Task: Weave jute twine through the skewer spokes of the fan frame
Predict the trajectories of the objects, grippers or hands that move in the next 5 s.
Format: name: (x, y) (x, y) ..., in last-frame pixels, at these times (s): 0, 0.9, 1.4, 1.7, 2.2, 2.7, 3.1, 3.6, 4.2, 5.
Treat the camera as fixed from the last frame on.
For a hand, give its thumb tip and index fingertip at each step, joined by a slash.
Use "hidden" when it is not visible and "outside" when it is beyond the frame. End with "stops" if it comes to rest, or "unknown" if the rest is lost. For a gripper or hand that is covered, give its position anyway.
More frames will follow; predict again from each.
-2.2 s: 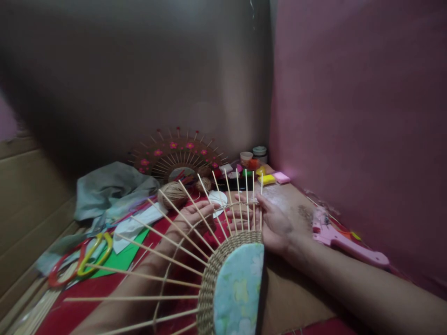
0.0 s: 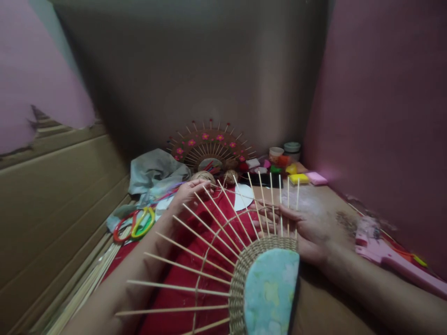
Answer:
semicircular skewer fan frame with blue floral base: (241, 281) (240, 282) (241, 283) (241, 283) (245, 278) (248, 277) (247, 273) (244, 280) stops
jute twine strand: (227, 190) (227, 187) (228, 188) (226, 196) (235, 210) (237, 216) (236, 214) (229, 218) (219, 210) (212, 191)
left hand: (210, 183)/(210, 185) (213, 184)/(213, 181) (213, 183)/(214, 179) (208, 205)/(210, 205) (221, 215)/(230, 208) (234, 220)/(235, 221) (231, 219)/(237, 215) (227, 219)/(233, 214) (198, 216)/(201, 215) (193, 183)/(194, 186)
right hand: (276, 208)/(260, 201) (277, 209)/(261, 204) (276, 208)/(262, 202) (278, 208)/(267, 202) (282, 205)/(270, 196) (285, 197)/(270, 193) (288, 196)/(268, 191) (288, 220)/(268, 198) (281, 208)/(265, 197) (281, 209)/(266, 198)

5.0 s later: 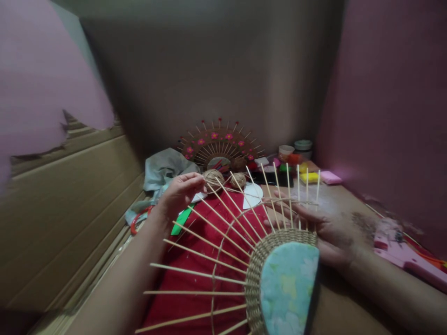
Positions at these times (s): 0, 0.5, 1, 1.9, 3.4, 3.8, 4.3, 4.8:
semicircular skewer fan frame with blue floral base: (256, 274) (257, 271) (258, 258) (259, 248) (262, 233) (262, 234) (262, 235) (262, 229)
jute twine strand: (222, 188) (222, 191) (231, 218) (237, 205) (224, 190) (222, 187) stops
left hand: (204, 180)/(205, 183) (203, 198)/(204, 199) (219, 235)/(226, 234) (230, 208)/(233, 208) (202, 192)/(206, 191) (203, 187)/(204, 185) (200, 180)/(201, 181) (206, 194)/(207, 194)
right hand: (292, 207)/(276, 195) (294, 205)/(276, 194) (298, 201)/(285, 189) (299, 203)/(282, 195) (290, 216)/(287, 208) (290, 215)/(287, 203) (289, 218)/(287, 208) (291, 213)/(288, 203)

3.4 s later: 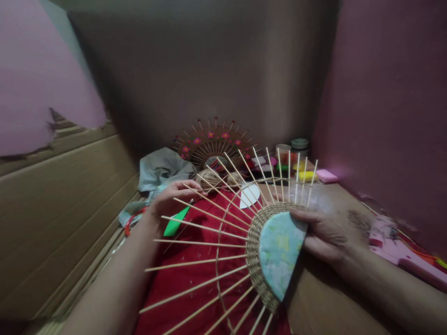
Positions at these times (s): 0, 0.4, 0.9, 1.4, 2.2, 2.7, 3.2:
semicircular skewer fan frame with blue floral base: (258, 233) (258, 234) (258, 234) (258, 228) (259, 222) stops
jute twine strand: (220, 190) (218, 187) (216, 182) (219, 184) (225, 195) (223, 192) (218, 188)
left hand: (198, 192)/(202, 191) (198, 186)/(199, 185) (195, 180)/(196, 180) (202, 194)/(202, 194) (208, 211)/(212, 211) (202, 206)/(206, 202) (197, 195)/(202, 190)
right hand: (286, 215)/(283, 207) (286, 214)/(283, 202) (285, 217)/(283, 207) (288, 212)/(284, 202) (290, 208)/(284, 196) (289, 208)/(284, 195) (289, 209)/(280, 194)

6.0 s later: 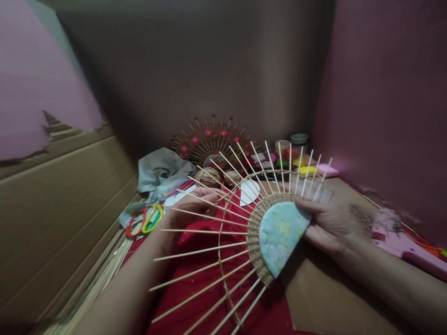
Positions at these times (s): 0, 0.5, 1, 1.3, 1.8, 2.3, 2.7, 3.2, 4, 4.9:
semicircular skewer fan frame with blue floral base: (259, 217) (258, 213) (263, 204) (265, 201) (267, 198) (267, 195) (268, 195) (269, 193) (271, 189) (273, 188)
jute twine strand: (229, 193) (229, 194) (233, 190) (231, 188) (222, 188) (216, 188) (214, 183) (220, 187) (233, 205) (229, 196)
left hand: (220, 198)/(228, 199) (229, 204)/(237, 198) (234, 197)/(241, 193) (226, 198)/(228, 197) (207, 202)/(211, 200) (196, 192)/(198, 195) (197, 188)/(196, 191) (201, 195)/(205, 191) (226, 218)/(229, 220) (219, 211)/(224, 212)
right hand: (291, 202)/(284, 188) (295, 197)/(292, 191) (288, 219)/(277, 202) (287, 216)/(277, 198) (287, 213)/(279, 195) (286, 211)/(278, 194) (286, 210)/(280, 193) (288, 208)/(283, 192) (292, 206)/(288, 190) (292, 203)/(290, 188)

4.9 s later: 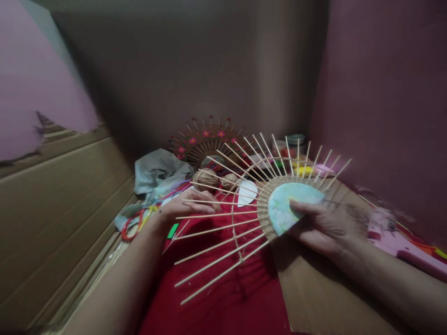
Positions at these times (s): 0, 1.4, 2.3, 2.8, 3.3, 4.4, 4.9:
semicircular skewer fan frame with blue floral base: (270, 188) (269, 186) (265, 176) (241, 175) (241, 181) (250, 181) (254, 178)
jute twine strand: (226, 197) (209, 192) (222, 202) (197, 191) (194, 202) (204, 206) (192, 205)
left hand: (216, 212)/(221, 213) (196, 206)/(194, 203) (214, 225)/(217, 224) (186, 205)/(195, 192) (188, 216)/(194, 198) (201, 215)/(203, 213) (178, 216)/(184, 214)
right hand: (288, 203)/(287, 188) (286, 202)/(285, 187) (282, 194)/(281, 181) (254, 193)/(255, 185) (252, 200)/(251, 191) (250, 208)/(252, 205) (254, 203)/(257, 200)

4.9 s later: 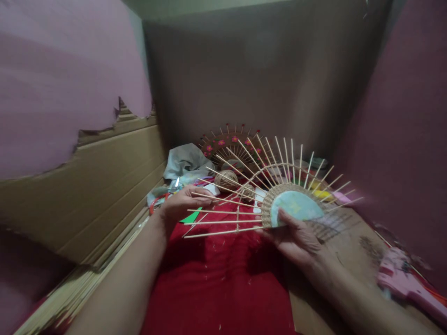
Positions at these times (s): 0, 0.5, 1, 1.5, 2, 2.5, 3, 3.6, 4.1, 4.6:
semicircular skewer fan frame with blue floral base: (281, 189) (284, 188) (287, 187) (283, 188) (283, 188) (283, 189) (285, 189) (292, 188) (298, 186) (302, 185)
jute twine strand: (223, 199) (215, 200) (214, 197) (233, 211) (233, 211) (238, 209) (236, 208) (227, 208) (218, 203) (216, 200)
left hand: (211, 205)/(215, 204) (199, 191)/(204, 196) (206, 195)/(212, 185) (228, 229)/(225, 233) (231, 215)/(239, 205) (237, 211)/(241, 208) (237, 210)/(239, 210) (221, 212)/(223, 215) (206, 210)/(209, 208) (207, 204)/(207, 204)
right hand: (277, 211)/(280, 208) (278, 209)/(280, 204) (278, 208)/(281, 205) (277, 211)/(277, 209) (277, 211)/(279, 208) (276, 214)/(278, 210) (272, 223)/(271, 220) (275, 214)/(280, 215) (273, 214)/(278, 211) (272, 211)/(278, 210)

